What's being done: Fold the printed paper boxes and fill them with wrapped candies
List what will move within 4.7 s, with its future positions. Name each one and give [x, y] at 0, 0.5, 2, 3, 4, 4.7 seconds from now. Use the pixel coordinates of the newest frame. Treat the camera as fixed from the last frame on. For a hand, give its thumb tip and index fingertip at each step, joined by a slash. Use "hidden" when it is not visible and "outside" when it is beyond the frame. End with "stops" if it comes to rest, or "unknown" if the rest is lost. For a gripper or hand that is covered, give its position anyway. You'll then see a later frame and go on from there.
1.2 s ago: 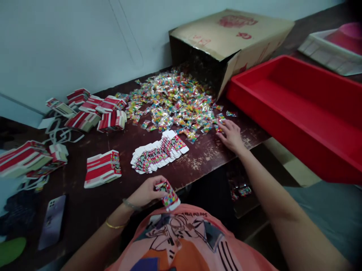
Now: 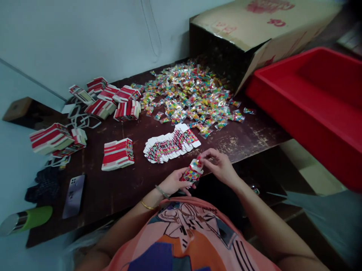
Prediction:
colorful printed paper box: [193, 172] [193, 176] [190, 162] [196, 183] [193, 186] [187, 190]
left hand: [194, 184]/[196, 171] [196, 183]/[198, 177] [194, 174]/[193, 160] [194, 185]/[199, 176] [191, 181]/[196, 184] [185, 179]/[191, 176]
right hand: [200, 160]/[199, 159] [198, 173]/[196, 173] [197, 168]/[195, 162] [200, 171]/[197, 176] [194, 184]/[189, 178] [193, 185]/[186, 176]

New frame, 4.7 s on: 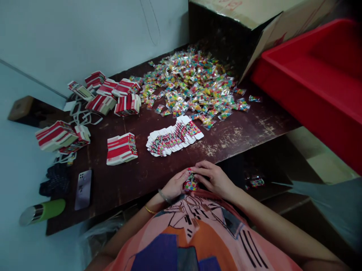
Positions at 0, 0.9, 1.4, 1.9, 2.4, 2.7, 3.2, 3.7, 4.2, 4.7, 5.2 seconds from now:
colorful printed paper box: [191, 182] [203, 176] hidden hidden hidden hidden hidden hidden hidden hidden hidden
colorful printed paper box: hidden hidden [195, 131] [183, 167] [187, 176] [194, 178] [193, 191] [193, 190] [176, 183] [194, 162] [190, 164]
clear-wrapped candy packet: hidden hidden hidden hidden hidden hidden hidden hidden [236, 112] [202, 148] [194, 158]
clear-wrapped candy packet: hidden hidden hidden hidden hidden hidden hidden [242, 105] [242, 106] [244, 131] [244, 131]
left hand: [188, 172]/[195, 169] [199, 171]/[205, 161] [199, 168]/[202, 166] [190, 166]/[191, 162] [200, 180]/[193, 179] [194, 176]/[188, 165] [193, 180]/[195, 166] [195, 187]/[196, 168] [174, 184]/[176, 175] [198, 170]/[199, 162] [196, 172]/[197, 163]
right hand: [197, 178]/[189, 169] [215, 167]/[208, 160] [204, 142]/[201, 133] [189, 168]/[185, 161] [192, 173]/[192, 174] [201, 170]/[203, 168] [194, 177]/[194, 183] [196, 189]/[187, 185] [238, 118]/[238, 110] [206, 151]/[201, 153] [195, 159]/[189, 154]

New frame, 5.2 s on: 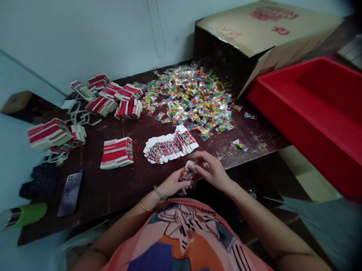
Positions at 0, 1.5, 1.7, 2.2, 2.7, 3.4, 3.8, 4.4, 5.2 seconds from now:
colorful printed paper box: hidden hidden [188, 140] [184, 139] [173, 156] [184, 184] [190, 196] [188, 199] [181, 193]
clear-wrapped candy packet: [240, 145] [240, 145] [240, 145] [240, 145] [240, 145] [240, 145] [240, 145] [240, 145] [228, 150]
left hand: [193, 182]/[194, 173] [192, 170]/[196, 168] [190, 170]/[194, 169] [186, 166]/[190, 167] [180, 161]/[183, 156] [195, 185]/[188, 187] [191, 190]/[190, 185] [187, 194]/[192, 179] [177, 191]/[181, 175]
right hand: [192, 169]/[188, 164] [216, 159]/[211, 154] [194, 148]/[190, 145] [185, 139]/[186, 132] [179, 170]/[173, 168] [189, 179]/[189, 179] [196, 184]/[195, 183] [188, 189]/[184, 188] [220, 159]/[218, 151]

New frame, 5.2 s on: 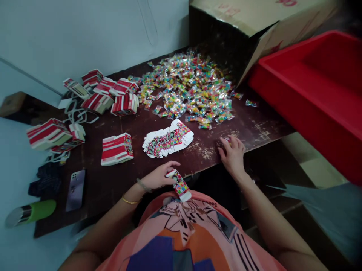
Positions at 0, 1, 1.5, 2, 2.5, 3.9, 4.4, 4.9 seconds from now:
colorful printed paper box: [180, 186] [179, 190] [185, 170] [188, 170] [192, 173] hidden hidden hidden
colorful printed paper box: hidden hidden hidden hidden hidden [183, 132] [173, 162] [182, 173]
clear-wrapped candy packet: [227, 141] [225, 147] [196, 160] hidden hidden hidden hidden hidden
left hand: [176, 185]/[180, 168] [176, 188]/[179, 178] [187, 173]/[185, 165] [192, 172]/[195, 164] [194, 171]/[196, 171] [181, 161]/[184, 160] [177, 161]/[179, 156] [189, 174]/[190, 169]
right hand: [219, 150]/[217, 142] [223, 153]/[224, 142] [201, 163]/[198, 163] [194, 164]/[191, 165] [191, 170]/[187, 167] [182, 147]/[181, 137] [182, 161]/[177, 156] [189, 167]/[184, 162]

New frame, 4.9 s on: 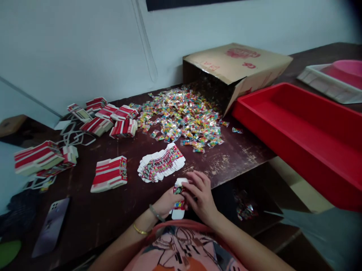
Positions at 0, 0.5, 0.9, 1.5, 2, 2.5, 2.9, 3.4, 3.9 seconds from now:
colorful printed paper box: [180, 199] [180, 201] [185, 207] [191, 219] [189, 223] [185, 219] [166, 223] [178, 189] [175, 198]
clear-wrapped candy packet: [236, 130] [236, 130] [236, 130] [236, 130] [236, 130] [236, 130] [221, 153] [194, 192] hidden
left hand: [187, 200]/[188, 194] [191, 201]/[190, 188] [195, 216]/[192, 215] [190, 212]/[191, 211] [188, 212]/[193, 196] [187, 220]/[190, 192] [158, 227]/[167, 218] [183, 192]/[183, 187] [184, 200]/[183, 194]
right hand: [187, 192]/[182, 186] [183, 198]/[183, 194] [191, 208]/[190, 210] [195, 209]/[191, 205] [190, 204]/[189, 215] [195, 202]/[187, 199] [228, 137]/[231, 131] [199, 204]/[192, 195] [179, 187]/[177, 184]

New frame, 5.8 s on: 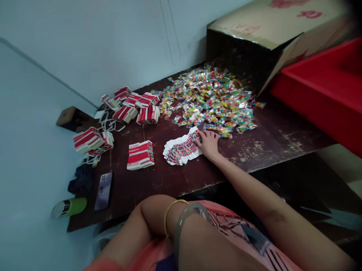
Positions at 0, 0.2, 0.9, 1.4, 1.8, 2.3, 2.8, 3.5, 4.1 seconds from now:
colorful printed paper box: [197, 139] [200, 135] [207, 183] [210, 189] [214, 200] [211, 201] [213, 199] [193, 194] [210, 176]
clear-wrapped candy packet: hidden hidden [226, 134] [226, 134] [226, 134] [226, 134] [226, 134] [220, 146] [218, 164]
right hand: [196, 139]/[199, 130] [202, 136]/[203, 130] [211, 184]/[212, 184] [217, 181]/[216, 179] [218, 195]/[213, 189] [211, 190]/[206, 189] [216, 188]/[211, 191] [220, 157]/[220, 144] [220, 166]/[217, 162]

